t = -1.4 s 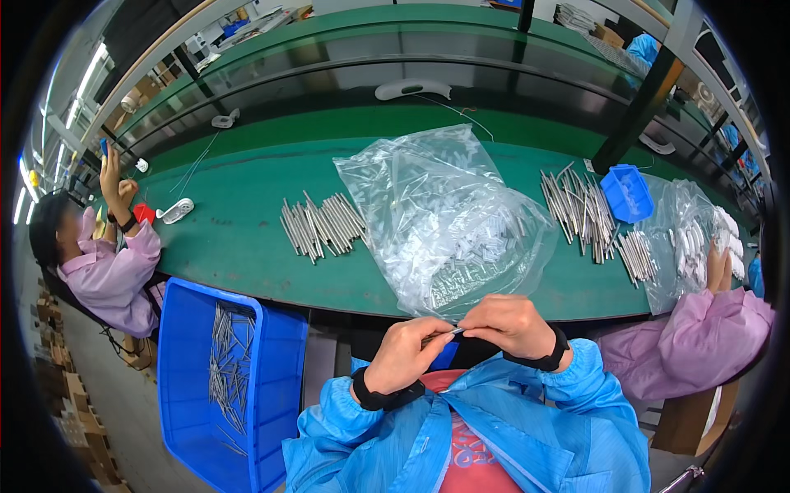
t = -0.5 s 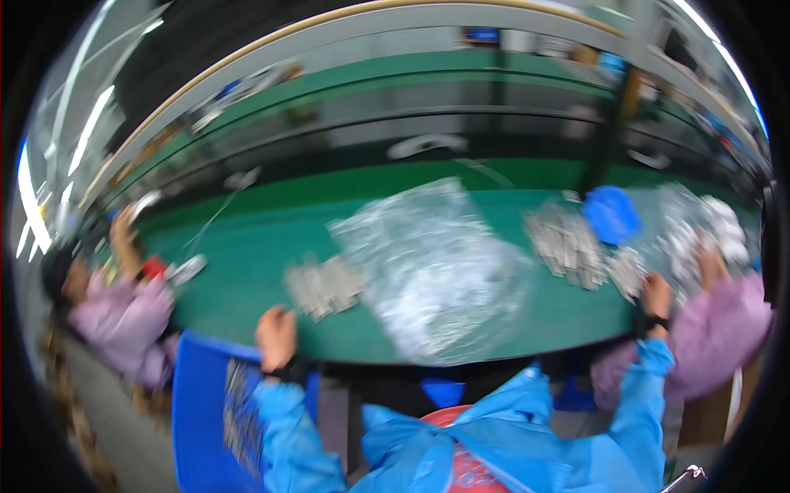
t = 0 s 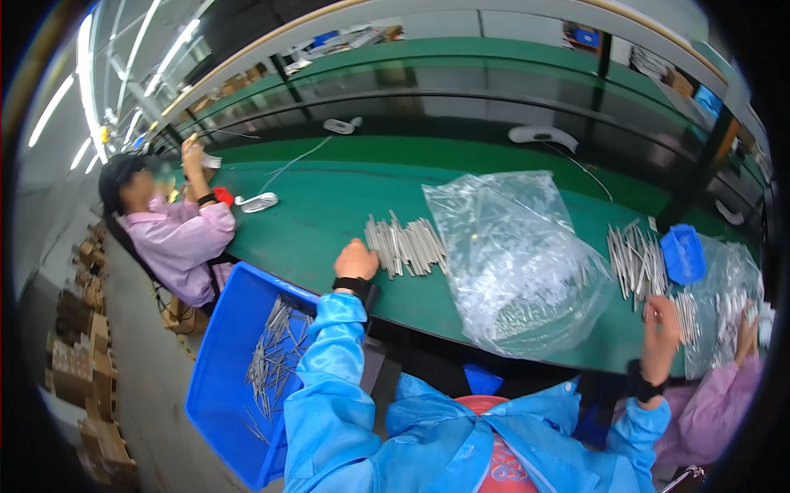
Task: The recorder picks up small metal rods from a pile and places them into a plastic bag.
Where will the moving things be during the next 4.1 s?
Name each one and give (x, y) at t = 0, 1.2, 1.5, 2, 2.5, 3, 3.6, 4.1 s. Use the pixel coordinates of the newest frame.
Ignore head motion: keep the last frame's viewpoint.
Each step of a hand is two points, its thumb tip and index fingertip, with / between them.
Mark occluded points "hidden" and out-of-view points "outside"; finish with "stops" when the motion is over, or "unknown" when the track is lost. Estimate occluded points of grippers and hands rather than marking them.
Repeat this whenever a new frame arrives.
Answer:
thin metal rod: (367, 246) (434, 318) (463, 330) (481, 336) stops
left hand: (370, 254)/(359, 252) (431, 315)/(435, 300) (463, 332)/(475, 323) (476, 337)/(488, 329) (475, 340)/(486, 334) stops
right hand: (650, 311)/(651, 303) (504, 334)/(497, 329) (510, 335)/(511, 327) (521, 347)/(522, 339) (516, 352)/(518, 342) stops

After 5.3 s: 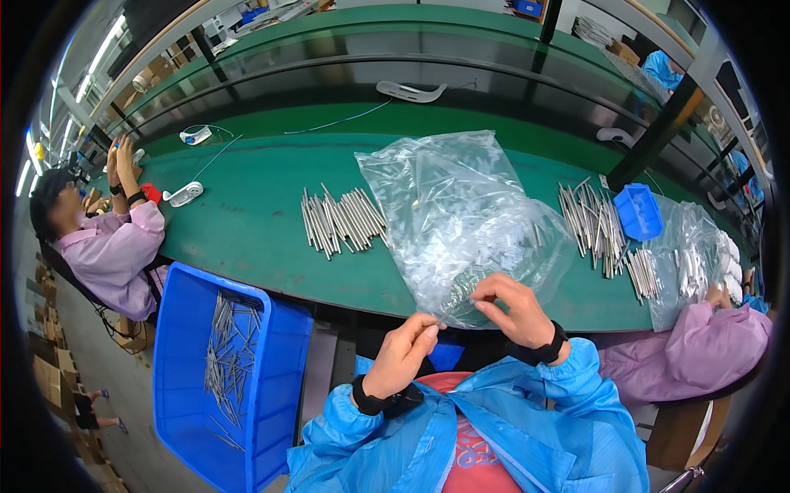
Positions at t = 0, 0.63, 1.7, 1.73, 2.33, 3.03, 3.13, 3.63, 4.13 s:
thin metal rod: (434, 327) (464, 328) (463, 334) (465, 333) (634, 271) hidden hidden hidden hidden
thin metal rod: hidden hidden hidden hidden hidden hidden hidden (305, 217) (280, 229)
left hand: (434, 330)/(444, 325) (455, 335)/(459, 325) (456, 340)/(461, 328) (457, 340)/(461, 328) (362, 284)/(361, 271) (304, 225)/(295, 224) (305, 220)/(298, 221) (304, 228)/(294, 219) (284, 236)/(282, 226)
right hand: (480, 304)/(477, 296) (491, 325)/(488, 315) (478, 338)/(476, 327) (479, 339)/(476, 327) (641, 284)/(643, 282) (642, 273)/(643, 265) (621, 271)/(622, 263) (475, 297)/(467, 289) (465, 297)/(461, 294)

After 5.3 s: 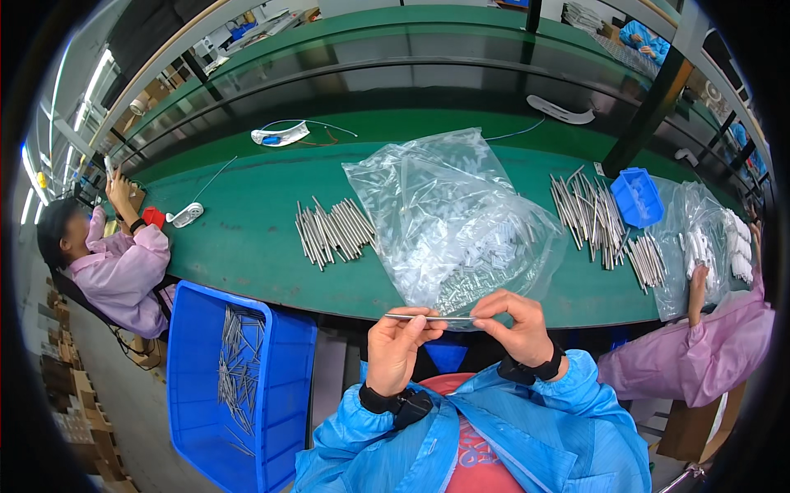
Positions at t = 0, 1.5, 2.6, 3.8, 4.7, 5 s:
thin metal rod: (430, 318) (406, 325) (460, 333) (503, 309) hidden hidden
thin metal rod: hidden hidden hidden hidden (298, 237) (306, 254)
left hand: (417, 319)/(426, 307) (394, 318)/(404, 318) (450, 345)/(455, 331) (415, 321)/(414, 303) (298, 245)/(294, 245) (307, 255)/(302, 253)
right hand: (477, 322)/(479, 317) (462, 317)/(457, 300) (480, 331)/(479, 322) (539, 313)/(542, 306) (545, 277)/(545, 266) (482, 268)/(474, 265)

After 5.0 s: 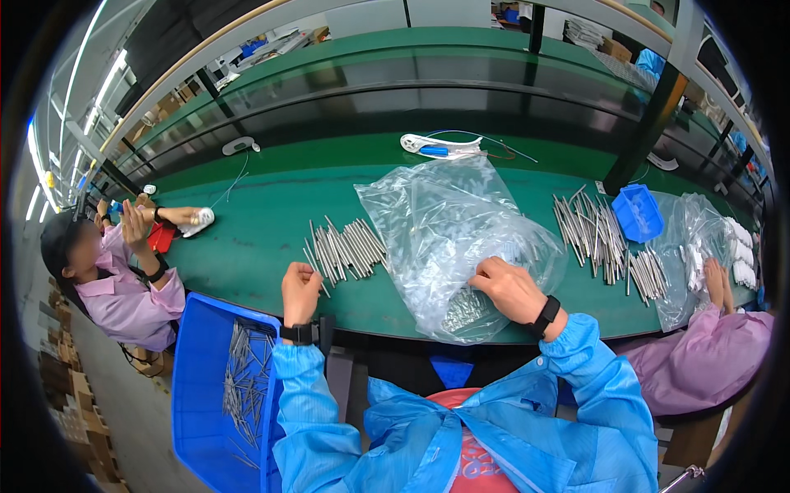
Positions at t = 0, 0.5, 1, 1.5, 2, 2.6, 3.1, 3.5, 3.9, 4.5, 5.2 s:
thin metal rod: (316, 272) (407, 320) (424, 320) (436, 325) (440, 330) (434, 332) (427, 334) (420, 333) (417, 332) (408, 314) (438, 321)
left hand: (317, 274)/(312, 272) (410, 323)/(408, 315) (424, 323)/(421, 313) (437, 327)/(433, 319) (440, 329)/(435, 326) (434, 330)/(431, 329) (428, 334)/(425, 332) (419, 331)/(419, 332) (415, 330)/(416, 330) (412, 320)/(427, 310) (439, 327)/(449, 318)
right hand: (487, 286)/(479, 284) (483, 291)/(481, 289) (479, 317)/(478, 307) (480, 334)/(479, 325) (475, 336)/(475, 325) (469, 337)/(469, 324) (460, 341)/(459, 332) (455, 343)/(455, 333) (456, 342)/(455, 329) (488, 289)/(479, 287) (494, 290)/(495, 285)

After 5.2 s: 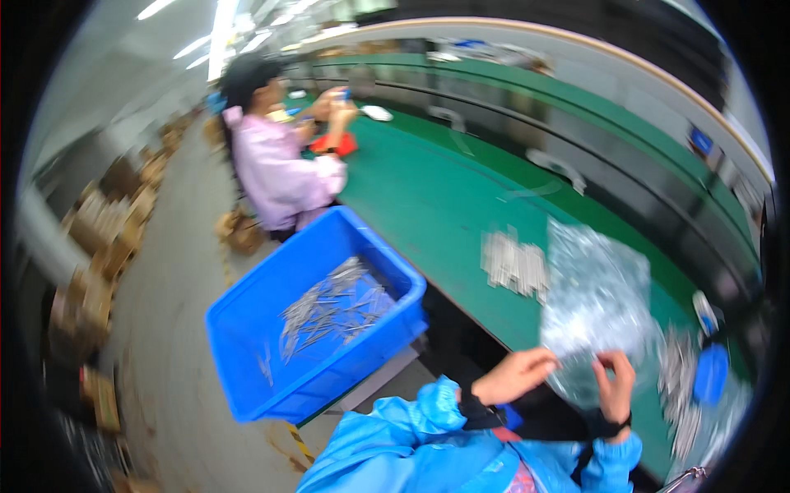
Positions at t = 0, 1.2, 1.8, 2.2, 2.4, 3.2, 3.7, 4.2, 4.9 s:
thin metal rod: (553, 362) (557, 396) (557, 398) (660, 399) (687, 422) hidden hidden hidden hidden
thin metal rod: hidden hidden hidden hidden hidden (464, 242) (474, 274) (552, 354) (556, 367)
left hand: (552, 367)/(560, 365) (547, 397)/(548, 398) (544, 397)/(548, 393) (513, 322)/(518, 313) (464, 278)/(462, 271) (459, 252)/(456, 246) (478, 279)/(477, 274) (552, 362)/(556, 353) (558, 368)/(559, 365)
right hand: (598, 365)/(601, 360) (570, 402)/(573, 391) (565, 406)/(569, 398) (664, 425)/(667, 422) (692, 432)/(692, 432) (611, 383)/(616, 379) (597, 373)/(597, 366) (592, 374)/(593, 370) (577, 394)/(580, 387)

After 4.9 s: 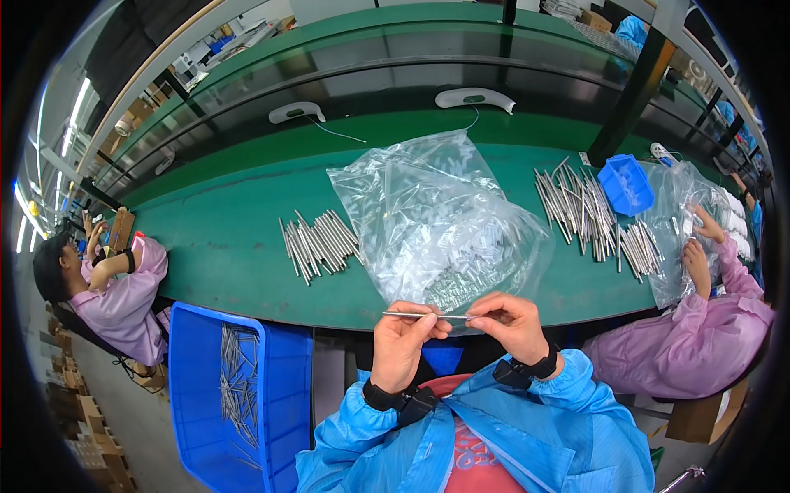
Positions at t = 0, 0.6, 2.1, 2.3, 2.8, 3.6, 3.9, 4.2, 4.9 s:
thin metal rod: (427, 316) (430, 322) (449, 330) (455, 332) (456, 335) (459, 340) (468, 340) (468, 342) (640, 248)
left hand: (429, 317)/(427, 312) (435, 322)/(433, 320) (445, 338)/(453, 327) (452, 340)/(456, 331) (448, 341)/(453, 332) (450, 347)/(453, 337) (451, 350)/(456, 341) (455, 348)/(459, 340) (293, 263)/(280, 258)
right hand: (474, 323)/(472, 314) (469, 329)/(467, 316) (489, 306)/(485, 296) (489, 320)/(479, 309) (485, 327)/(476, 317) (476, 341)/(471, 330) (480, 345)/(473, 330) (482, 347)/(480, 339) (650, 257)/(650, 255)

